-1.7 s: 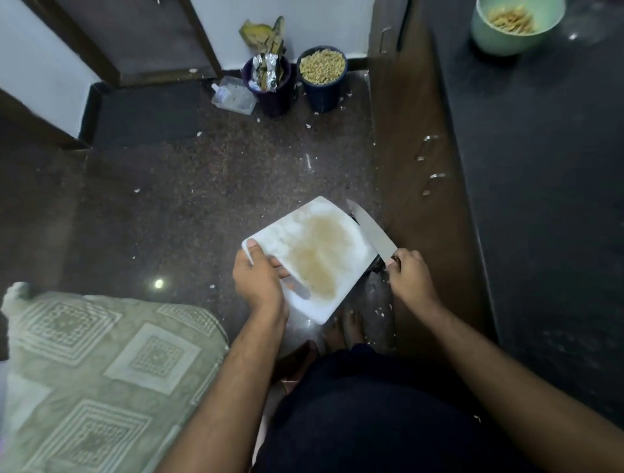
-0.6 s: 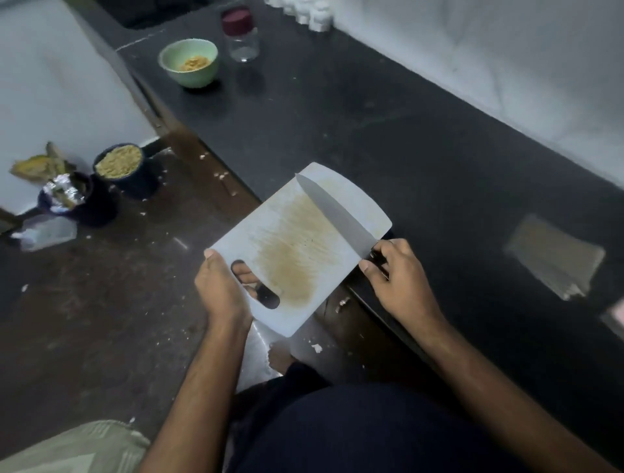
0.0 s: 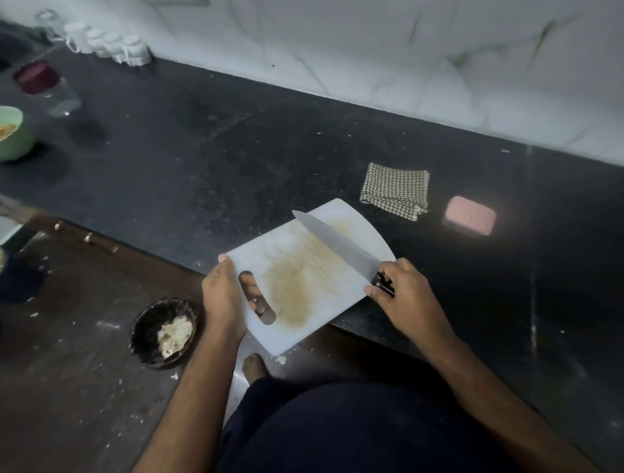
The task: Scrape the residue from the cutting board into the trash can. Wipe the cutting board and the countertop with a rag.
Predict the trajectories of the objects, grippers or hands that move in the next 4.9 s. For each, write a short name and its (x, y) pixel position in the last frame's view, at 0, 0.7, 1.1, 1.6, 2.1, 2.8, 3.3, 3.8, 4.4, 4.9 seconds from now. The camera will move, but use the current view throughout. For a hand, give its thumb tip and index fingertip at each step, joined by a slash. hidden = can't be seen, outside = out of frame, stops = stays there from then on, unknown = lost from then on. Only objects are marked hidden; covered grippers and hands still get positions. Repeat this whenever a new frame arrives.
white plastic cutting board: (306, 275) (326, 264) (358, 280) (359, 287) stops
kitchen knife with black handle: (351, 254) (343, 239) (368, 247) (379, 250) (419, 229) (474, 210) stops
left hand: (224, 255)/(251, 276) (276, 194)/(280, 216) (317, 201)/(319, 222) (326, 203)/(314, 206) (371, 183)/(375, 181) (436, 188)/(431, 167) (461, 203)/(460, 188) (450, 219)/(460, 195) (449, 211)/(451, 184) (386, 192)/(384, 175)
right hand: (366, 286)/(376, 277) (347, 265)/(371, 236) (379, 270)/(392, 243) (394, 270)/(405, 243) (436, 257)/(455, 229) (484, 233)/(506, 216) (469, 239)/(493, 213) (458, 242)/(479, 224) (461, 227)/(485, 209) (406, 201)/(412, 193)

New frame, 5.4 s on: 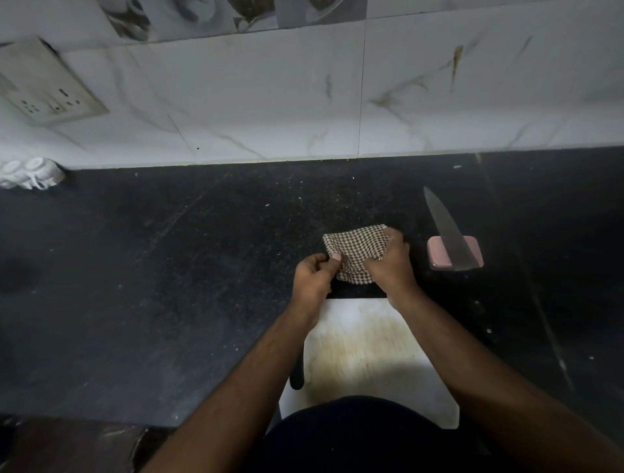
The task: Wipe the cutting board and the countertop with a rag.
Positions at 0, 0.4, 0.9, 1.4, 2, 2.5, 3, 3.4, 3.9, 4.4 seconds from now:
white plastic cutting board: (365, 356) (365, 356) (368, 355) (385, 355) (365, 356) (367, 352) (372, 352) (364, 351) (360, 354) (360, 354)
checkered cloth rag: (357, 253) (353, 261) (352, 272) (323, 314) (367, 349) (363, 363) (325, 368) (376, 355) (381, 357) (366, 380)
left hand: (337, 256)/(336, 260) (325, 273)/(335, 264) (303, 305)/(304, 289) (307, 321)/(302, 300) (290, 317)/(299, 293) (289, 317)/(300, 290) (294, 324)/(300, 295) (299, 321)/(299, 295) (311, 326)/(314, 299) (329, 338)/(313, 304)
right hand: (366, 261)/(386, 228) (371, 246)/(365, 246) (363, 286)/(366, 267) (331, 333)/(308, 309) (381, 382)/(354, 356) (394, 403)/(346, 378) (335, 396)/(301, 379) (406, 393)/(366, 374) (409, 392)/(366, 369) (380, 412)/(347, 393)

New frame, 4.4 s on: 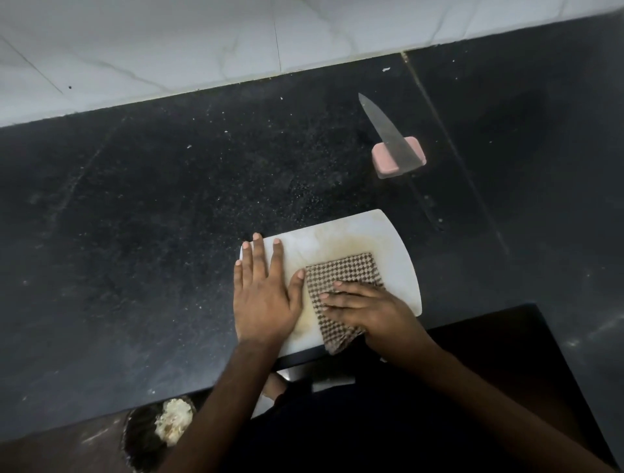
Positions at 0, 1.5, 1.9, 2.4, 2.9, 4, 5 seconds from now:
white plastic cutting board: (328, 281) (324, 289) (326, 283) (325, 282) (304, 266) stops
checkered cloth rag: (341, 295) (349, 242) (309, 248) (309, 238) (324, 241) (343, 249) (340, 277)
left hand: (296, 269)/(271, 241) (295, 271)/(279, 241) (285, 280)/(270, 244) (285, 274)/(267, 241) (267, 251)/(248, 226) (298, 260)/(279, 230) (297, 258)/(280, 229)
right hand: (359, 319)/(325, 313) (375, 264)/(336, 249) (311, 264)/(287, 250) (328, 249)/(293, 231) (348, 256)/(312, 239) (366, 276)/(336, 244) (370, 296)/(329, 279)

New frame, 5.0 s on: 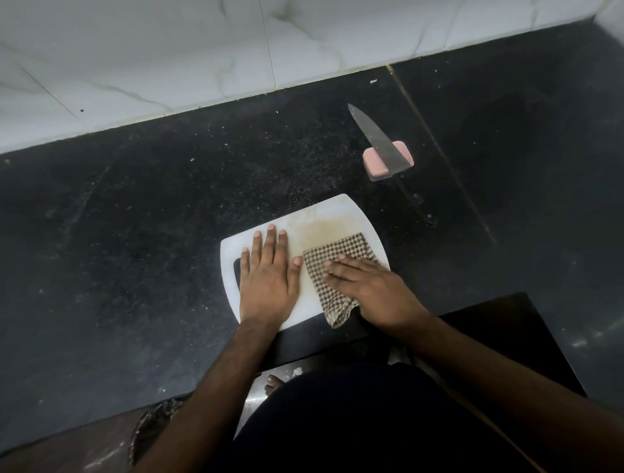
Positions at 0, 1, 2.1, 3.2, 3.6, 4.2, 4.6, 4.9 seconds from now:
white plastic cutting board: (303, 262) (304, 264) (305, 263) (291, 259) (224, 214) (223, 148) (232, 134) (229, 112)
checkered cloth rag: (337, 273) (268, 234) (294, 292) (314, 204) (317, 190) (314, 216) stops
left hand: (296, 256)/(280, 231) (240, 269)/(236, 242) (235, 278)/(241, 252) (208, 250)/(203, 251) (158, 139)/(148, 122) (203, 64)/(220, 37) (192, 42)/(171, 6) (178, 106)/(177, 112)
right hand: (366, 290)/(327, 276) (271, 248)/(244, 240) (308, 303)/(278, 299) (337, 227)/(315, 185) (343, 213)/(317, 179) (284, 162)/(287, 124) (289, 139)/(281, 131) (286, 112)/(283, 110)

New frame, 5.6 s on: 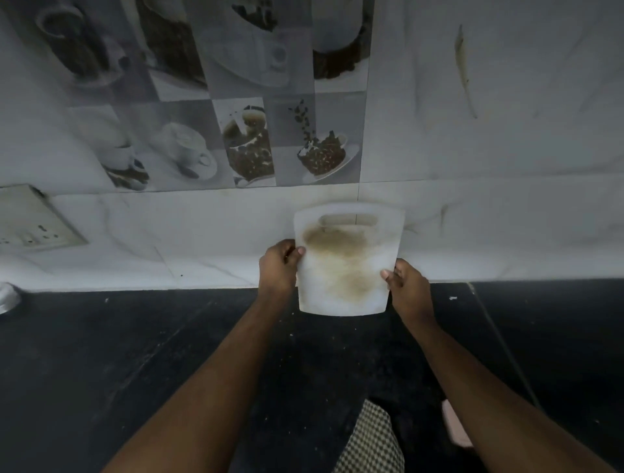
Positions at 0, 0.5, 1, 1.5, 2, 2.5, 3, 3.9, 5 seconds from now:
checkered cloth rag: (371, 444) (371, 444) (371, 444) (366, 439) (378, 425) (343, 357) (283, 332) (351, 355) outside
left hand: (299, 250)/(303, 251) (300, 264)/(292, 260) (313, 334)/(308, 325) (342, 437)/(344, 440) (363, 417)/(369, 412) (302, 398)/(306, 378) (210, 435)/(213, 418) (316, 408)/(319, 389) outside
right hand: (385, 272)/(387, 279) (392, 272)/(398, 262) (366, 357)/(370, 339) outside/(360, 462) (395, 432)/(376, 426) (339, 370)/(348, 350) (284, 361)/(264, 330) (378, 384)/(350, 350) outside

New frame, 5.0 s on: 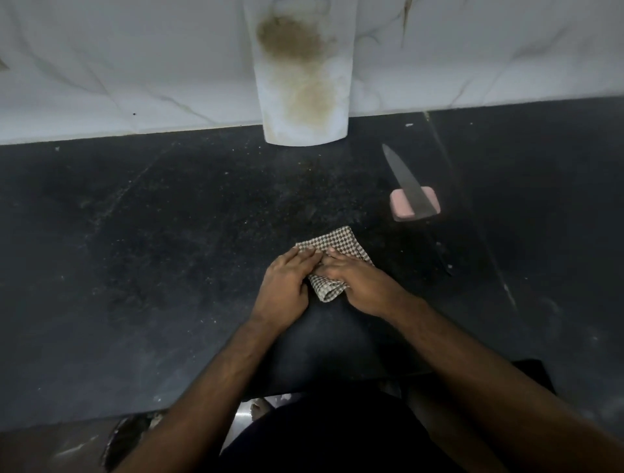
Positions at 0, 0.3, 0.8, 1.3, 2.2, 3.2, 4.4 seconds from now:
checkered cloth rag: (333, 261) (371, 292) (236, 323) (313, 248) (200, 376) (216, 463) (380, 384)
left hand: (299, 283)/(318, 251) (338, 292)/(360, 268) (201, 330)/(217, 306) (227, 301)/(225, 276) (117, 374)/(163, 350) (121, 446)/(152, 404) (356, 314)/(361, 306)
right hand: (350, 278)/(314, 261) (363, 325)/(346, 281) (244, 343)/(225, 313) (313, 273)/(301, 243) (202, 370)/(194, 372) (222, 465)/(199, 467) (390, 377)/(372, 376)

